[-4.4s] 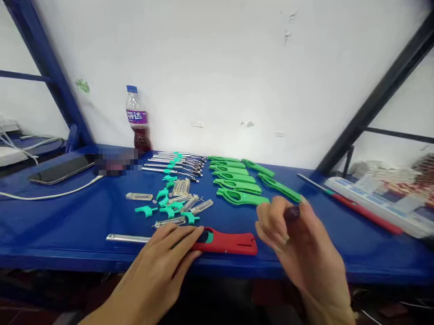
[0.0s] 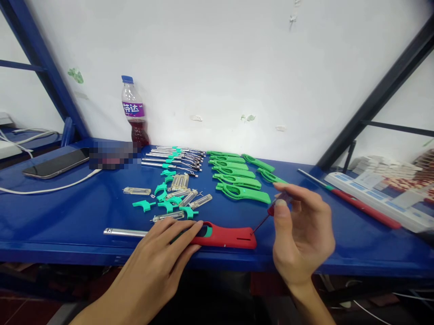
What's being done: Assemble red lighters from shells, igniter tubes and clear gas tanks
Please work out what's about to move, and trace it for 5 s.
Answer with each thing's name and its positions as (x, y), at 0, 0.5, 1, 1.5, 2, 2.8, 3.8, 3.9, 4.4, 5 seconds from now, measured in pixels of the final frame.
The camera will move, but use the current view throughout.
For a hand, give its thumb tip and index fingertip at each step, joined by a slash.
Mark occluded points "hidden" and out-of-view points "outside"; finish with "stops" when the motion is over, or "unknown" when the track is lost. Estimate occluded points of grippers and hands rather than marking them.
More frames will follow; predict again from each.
small screwdriver with dark red handle: (271, 210) (272, 210) (278, 215) (273, 213) (272, 216) (272, 220) (275, 222) (274, 220) (271, 216) (270, 217)
right hand: (274, 205)/(284, 188) (280, 205)/(283, 183) (268, 210)/(290, 200) (275, 210)/(296, 194) (272, 212)/(292, 197) (272, 214)/(291, 201) (281, 214)/(298, 210) (283, 216)/(295, 205) (275, 215)/(290, 195) (267, 220)/(282, 202)

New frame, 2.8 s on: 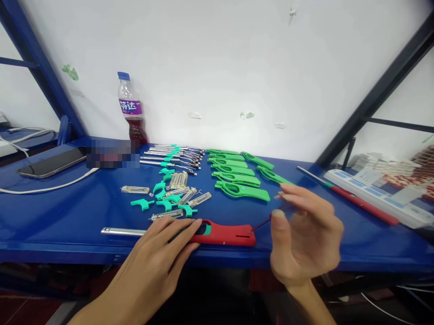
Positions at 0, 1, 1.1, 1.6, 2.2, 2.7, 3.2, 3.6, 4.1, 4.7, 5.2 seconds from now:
small screwdriver with dark red handle: (271, 218) (274, 220) (273, 217) (270, 214) (269, 214) (270, 212) (283, 212) (287, 219) (276, 229) (281, 202) (252, 193)
right hand: (271, 211)/(291, 198) (280, 211)/(298, 207) (283, 213)/(294, 202) (274, 212)/(289, 192) (266, 218)/(281, 200) (263, 214)/(292, 199) (280, 216)/(294, 200) (263, 212)/(267, 221) (250, 226)/(253, 234) (248, 198)/(253, 206) (198, 185)/(199, 176)

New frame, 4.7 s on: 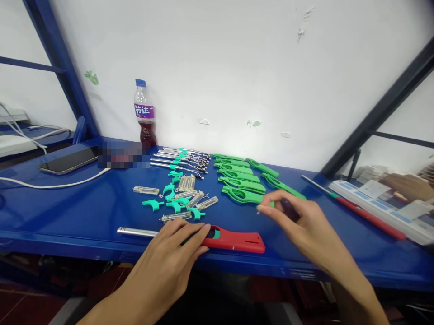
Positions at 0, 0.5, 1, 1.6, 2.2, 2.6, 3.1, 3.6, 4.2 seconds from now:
small screwdriver with dark red handle: (289, 209) (260, 198) (238, 190) (276, 250) (241, 243) hidden hidden hidden hidden
red lighter shell half, smooth cover: (229, 240) (228, 240) (226, 243) (244, 255) (236, 244) (238, 243) stops
metal igniter tube with teal collar and wires: (154, 234) (152, 234) (148, 237) (147, 246) (151, 242) (146, 245) (192, 239) stops
green plastic trigger: (216, 235) (215, 234) (216, 237) (232, 250) (229, 240) stops
left hand: (201, 241)/(213, 226) (200, 241)/(212, 226) (200, 246)/(211, 228) (191, 265)/(209, 243) (205, 239)/(210, 229) (200, 236)/(204, 235) stops
right hand: (257, 204)/(260, 212) (205, 188)/(206, 179) (217, 193)/(230, 200) (246, 271)/(259, 258) (217, 259)/(226, 236) (217, 249)/(228, 235) (220, 242)/(230, 237) (219, 240)/(230, 235) (213, 254)/(219, 232)

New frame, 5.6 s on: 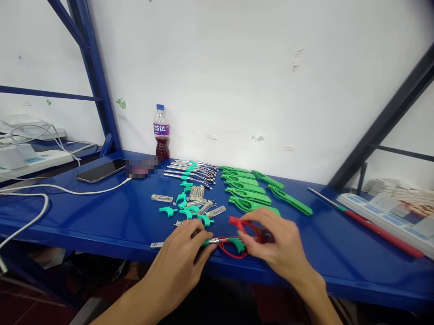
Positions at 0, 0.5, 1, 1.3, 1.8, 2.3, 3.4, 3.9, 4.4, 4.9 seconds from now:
small screwdriver with dark red handle: (266, 237) (305, 234) (289, 244) (288, 244) (288, 243) (288, 244) (287, 242) stops
red lighter shell half, smooth cover: (259, 233) (294, 231) stops
metal igniter tube with teal collar and wires: (202, 242) (203, 241) (184, 239) (188, 235) (199, 229) stops
green plastic trigger: (237, 244) (237, 244) (237, 244) (237, 244) (239, 243) (240, 242) (171, 190) (150, 174) (153, 175) (158, 177)
left hand: (211, 240)/(215, 238) (210, 239)/(218, 234) (226, 235)/(231, 242) (222, 234)/(228, 242) (220, 234)/(228, 240) (215, 236)/(228, 240) unknown
right hand: (243, 228)/(243, 223) (278, 228)/(276, 218) (262, 242)/(258, 238) (262, 240)/(261, 240) (263, 241)/(261, 240) (264, 241)/(262, 242) (263, 241)/(263, 244) (263, 240)/(263, 243) (263, 239)/(261, 242) (264, 238)/(261, 239)

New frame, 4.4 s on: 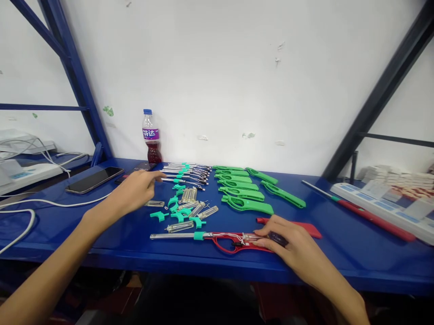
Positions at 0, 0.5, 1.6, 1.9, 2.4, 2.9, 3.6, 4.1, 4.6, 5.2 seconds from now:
small screwdriver with dark red handle: (277, 238) (276, 239) (278, 243) (277, 242) (281, 246) (281, 245) (292, 256) (289, 243) (287, 249) (285, 253)
clear gas tank: (252, 237) (252, 233) (254, 234) (254, 233) (255, 233) (256, 230) (256, 239) (157, 187) (161, 197) (160, 196)
left hand: (166, 184)/(167, 179) (236, 232)/(237, 231) (227, 231)/(242, 238) (228, 230)/(244, 228) (239, 232)/(243, 237) (213, 211)/(214, 216) (240, 242)/(245, 228) (166, 185)/(167, 182) (167, 195)/(169, 190) (200, 239)/(206, 238)
right hand: (255, 237)/(255, 240) (257, 236)/(254, 237) (263, 236)/(247, 230) (264, 235)/(249, 228) (267, 238)/(253, 229) (268, 235)/(255, 226) (262, 244)/(258, 232) (272, 230)/(265, 228) (264, 237)/(258, 230) (258, 249)/(255, 234)

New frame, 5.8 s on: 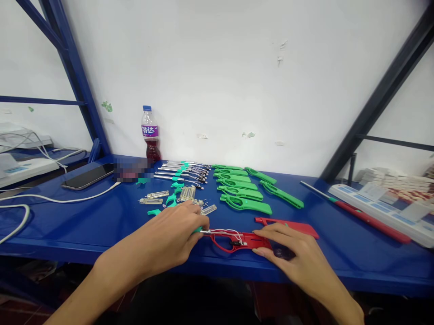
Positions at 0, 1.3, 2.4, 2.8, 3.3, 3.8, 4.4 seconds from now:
small screwdriver with dark red handle: (282, 253) (282, 253) (282, 252) (282, 253) (282, 251) (323, 242) (306, 245)
red lighter shell half, smooth cover: (288, 227) (288, 227) (288, 227) (288, 227) (288, 227) (288, 228) (259, 231)
red lighter shell half, hollow base: (239, 242) (238, 241) (238, 240) (238, 239) (238, 239) (240, 238) (246, 231)
metal igniter tube with teal collar and wires: (195, 230) (174, 181) (176, 175) (152, 170) (134, 196) (127, 196) (127, 196)
left hand: (199, 230)/(204, 236) (172, 180)/(174, 181) (181, 182)/(181, 175) (155, 175)/(151, 172) (144, 189)/(140, 188) (233, 269)/(239, 241) (231, 277)/(247, 268)
right hand: (256, 249)/(252, 235) (257, 248)/(253, 235) (257, 246)/(253, 233) (257, 246)/(254, 234) (256, 246)/(253, 233) (294, 233)/(292, 222) (274, 237)/(270, 227)

